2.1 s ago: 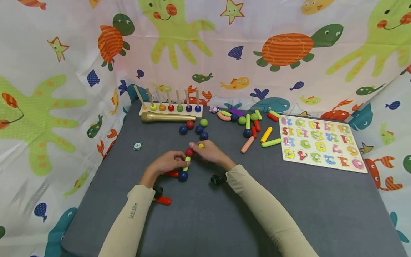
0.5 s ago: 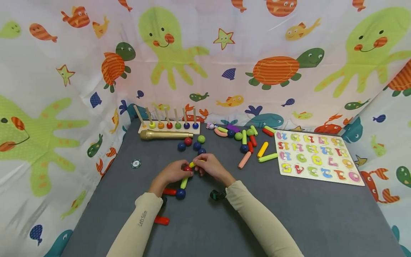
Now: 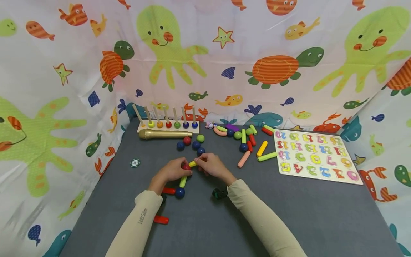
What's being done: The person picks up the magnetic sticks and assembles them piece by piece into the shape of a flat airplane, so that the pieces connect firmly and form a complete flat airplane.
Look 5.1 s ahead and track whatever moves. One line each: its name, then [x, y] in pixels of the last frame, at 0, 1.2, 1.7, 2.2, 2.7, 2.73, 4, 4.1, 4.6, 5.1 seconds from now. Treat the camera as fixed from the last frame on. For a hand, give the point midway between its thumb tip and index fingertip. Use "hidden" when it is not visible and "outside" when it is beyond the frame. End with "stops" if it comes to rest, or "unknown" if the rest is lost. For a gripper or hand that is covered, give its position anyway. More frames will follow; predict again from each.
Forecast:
long light green magnetic stick: [243, 136] [243, 133] [241, 132] [247, 128] [227, 152] [225, 155] [220, 142] [220, 144] [213, 170] [207, 182]
blue magnetic ball: [243, 148] [243, 148] [243, 148] [243, 148] [243, 148] [243, 148] [215, 140] [214, 139] [206, 155] [205, 164]
right hand: [198, 162] [245, 140] [243, 140] [246, 135] [225, 152] [223, 154] [223, 147] [220, 148] [210, 167] [206, 179]

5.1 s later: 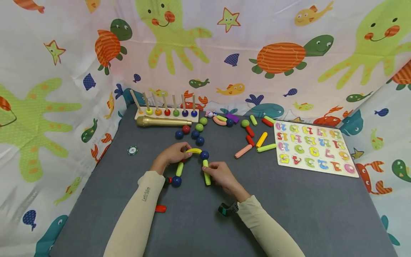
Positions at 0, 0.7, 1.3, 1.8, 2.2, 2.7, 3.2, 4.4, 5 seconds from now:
blue magnetic ball: [200, 141] [200, 141] [200, 141] [200, 141] [200, 141] [200, 141] [205, 136] [206, 182] [205, 183]
left hand: [193, 153] [194, 153] [185, 160] [185, 175] [185, 176] [185, 179] [185, 179] [186, 177] [204, 169]
right hand: [205, 170] [206, 170] [206, 166] [205, 164] [205, 163] [211, 146] [204, 137] [205, 182] [205, 186]

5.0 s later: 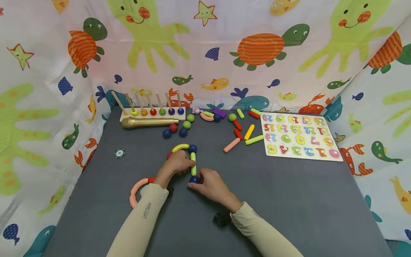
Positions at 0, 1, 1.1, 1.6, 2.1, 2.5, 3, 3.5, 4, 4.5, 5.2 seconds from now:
short red magnetic stick: [238, 134] [236, 131] [236, 132] [227, 128] [188, 154] [176, 175] stops
left hand: [193, 167] [194, 166] [193, 165] [177, 163] [172, 175] [168, 178] [167, 180] [167, 179] [168, 179] [167, 179] [165, 176]
right hand: [195, 183] [236, 135] [238, 135] [227, 131] [190, 157] [179, 175] [185, 172] [190, 177] stops

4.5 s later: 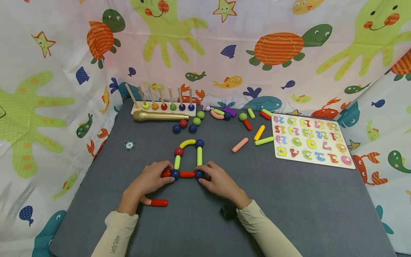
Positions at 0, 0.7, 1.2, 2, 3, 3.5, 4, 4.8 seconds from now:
short red magnetic stick: [248, 125] [248, 125] [248, 125] hidden [222, 141] [195, 166] [172, 201] [170, 209]
green magnetic ball: [243, 116] [243, 116] [243, 116] [242, 117] [223, 130] [198, 153] [174, 186] [172, 194]
left hand: [176, 174] [174, 172] [149, 188] [159, 200] [161, 200] [161, 197] stops
right hand: [198, 174] [198, 172] [224, 145] [241, 116] [221, 128] [198, 151] [175, 185] [171, 193]

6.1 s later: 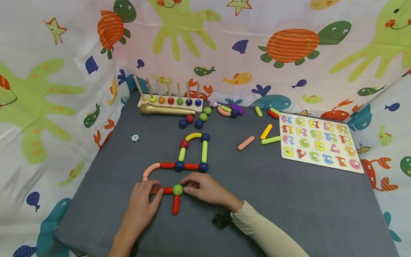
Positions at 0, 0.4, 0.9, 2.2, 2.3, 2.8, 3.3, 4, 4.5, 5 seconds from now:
curved pink magnetic stick: [223, 112] [223, 112] [220, 111] [238, 114] [239, 115] [219, 134] [190, 188] [224, 129] [202, 118] [204, 116]
left hand: [167, 189] [175, 195] [181, 191] stops
right hand: [185, 185] [209, 150] [224, 115] [238, 117] [239, 117] [218, 138] [192, 193] [221, 133] [200, 122] [200, 120]

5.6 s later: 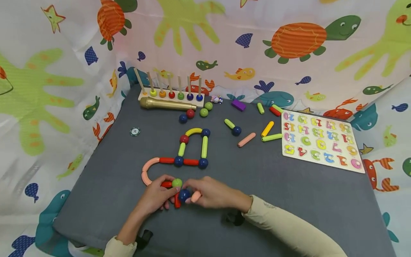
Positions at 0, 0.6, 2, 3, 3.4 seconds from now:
blue magnetic ball: [185, 195] [177, 216] [178, 213] [180, 213] hidden
curved pink magnetic stick: [196, 196] hidden [192, 216] [194, 222] [196, 220]
left hand: [181, 183] [180, 184] [183, 199] [183, 198] [197, 221]
right hand: [187, 195] [182, 219] [197, 216] [201, 222] [201, 221]

